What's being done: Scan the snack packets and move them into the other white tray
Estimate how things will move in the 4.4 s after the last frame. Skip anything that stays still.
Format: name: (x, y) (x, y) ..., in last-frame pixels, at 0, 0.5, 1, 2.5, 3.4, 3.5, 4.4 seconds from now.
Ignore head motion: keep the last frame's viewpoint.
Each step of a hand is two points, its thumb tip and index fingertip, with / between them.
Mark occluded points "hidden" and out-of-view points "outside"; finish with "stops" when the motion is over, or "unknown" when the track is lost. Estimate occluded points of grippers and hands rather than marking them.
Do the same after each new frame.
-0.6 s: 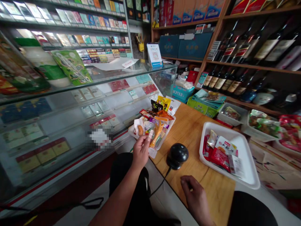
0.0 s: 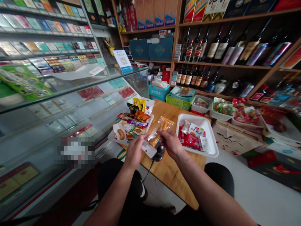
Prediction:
clear packet with orange-brown snack and white label: (157, 136) (169, 124) (169, 121) (169, 125) (171, 127) (173, 129) (173, 121)
left hand: (142, 136)/(149, 136) (156, 134)/(157, 133) (159, 132)/(160, 133) (158, 134)/(158, 137) (159, 126)/(160, 128) (159, 125)/(159, 126) (165, 129)/(165, 130)
right hand: (160, 129)/(160, 136) (173, 121)/(173, 125) (170, 122)/(173, 123) (170, 125)/(171, 127) (174, 127)/(175, 124) (175, 132)/(176, 128) (175, 119)/(177, 123)

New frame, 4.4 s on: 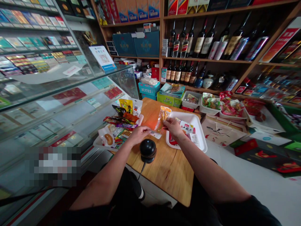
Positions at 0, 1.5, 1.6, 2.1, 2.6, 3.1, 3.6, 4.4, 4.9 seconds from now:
clear packet with orange-brown snack and white label: (162, 121) (171, 124) (173, 126) (173, 129) (176, 125) stops
orange snack packet with clear back: (108, 137) (108, 137) (108, 137) (108, 137) (108, 137) (108, 137) (107, 139) (117, 135) (136, 134)
left hand: (152, 131)/(153, 132) (166, 129)/(167, 127) (169, 128)/(171, 124) (272, 216)/(292, 199) outside (141, 154)/(143, 149) (98, 134)/(93, 132) (98, 131)/(99, 131) (114, 139)/(125, 137)
right hand: (163, 120)/(164, 123) (178, 121)/(179, 120) (179, 122)/(180, 119) (178, 121)/(179, 119) (159, 119)/(160, 118) (130, 128)/(134, 130) (112, 138)/(113, 140) (130, 130)/(124, 139) (146, 138)/(149, 139)

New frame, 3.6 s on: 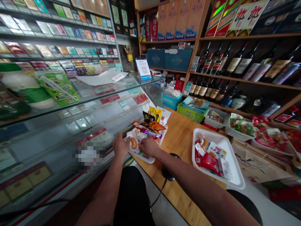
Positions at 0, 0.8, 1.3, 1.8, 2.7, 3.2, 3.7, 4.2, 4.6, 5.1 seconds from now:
orange snack packet with clear back: (133, 143) (147, 143) (166, 146) (164, 151) (178, 140) (177, 137) (175, 141) (176, 139) (189, 138) (212, 144)
left hand: (129, 137)/(125, 134) (143, 139)/(142, 137) (157, 150)/(164, 149) (180, 160)/(179, 156) (181, 153)/(179, 155) (178, 147)/(176, 149) (174, 148)/(173, 150) (175, 147)/(175, 148) (190, 146)/(190, 147) (217, 151)/(217, 153)
right hand: (143, 145)/(142, 146) (164, 142)/(158, 149) (187, 157)/(187, 157) (187, 167)/(183, 167) (189, 154)/(188, 156) (186, 150)/(189, 155) (183, 152)/(183, 155) (185, 151)/(184, 154) (198, 151)/(198, 155) (228, 158)/(226, 161)

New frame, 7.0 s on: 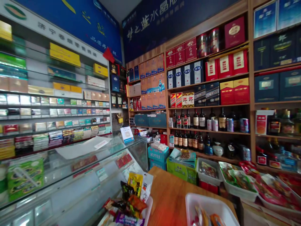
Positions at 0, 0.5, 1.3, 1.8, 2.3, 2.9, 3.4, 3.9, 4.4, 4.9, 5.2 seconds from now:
long purple candy stick: (129, 220) (129, 220) (129, 220) (129, 224) outside outside outside outside outside outside outside

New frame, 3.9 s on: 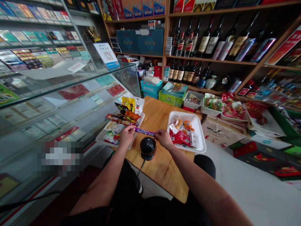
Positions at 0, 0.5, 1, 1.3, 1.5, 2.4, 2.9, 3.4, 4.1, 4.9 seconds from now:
long purple candy stick: (145, 132) (146, 132) (156, 130) (172, 135) (176, 137) (178, 141) stops
short green and purple candy stick: hidden hidden hidden hidden hidden hidden (126, 139) (126, 139) (125, 139) (145, 130)
left hand: (135, 129)/(137, 127) (136, 128)/(137, 127) (148, 125)/(148, 124) (165, 129)/(166, 129) (170, 131)/(171, 131) (140, 139)/(140, 137) (125, 146)/(126, 142) (122, 149)/(127, 146) (119, 146)/(117, 141) (138, 134)/(139, 130)
right hand: (156, 135)/(155, 136) (157, 135)/(156, 137) (170, 135)/(168, 136) (185, 141)/(183, 141) (191, 142)/(189, 141) (169, 136)/(167, 136) (133, 133)/(132, 133) (129, 139)/(129, 136) (127, 136)/(125, 134) (152, 129)/(151, 128)

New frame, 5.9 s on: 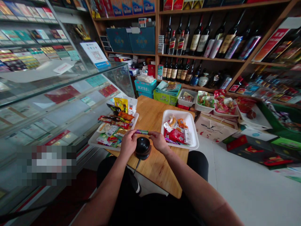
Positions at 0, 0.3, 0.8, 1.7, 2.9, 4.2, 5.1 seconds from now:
short green and purple candy stick: (142, 132) (142, 133) (142, 133) (168, 129) (177, 141) stops
black snack packet with green lettering: (114, 110) (114, 110) (114, 110) (114, 110) (114, 110) (128, 136) (142, 125)
left hand: (136, 134)/(139, 130) (135, 134)/(138, 131) (135, 135)/(138, 131) (165, 135)/(168, 130) (124, 126)/(121, 125) (119, 143)/(123, 139) (130, 131)/(131, 130)
right hand: (152, 136)/(148, 133) (151, 137)/(147, 134) (151, 138)/(147, 135) (175, 134)/(173, 131) (160, 136)/(159, 133) (132, 144)/(129, 135) (145, 130)/(146, 134)

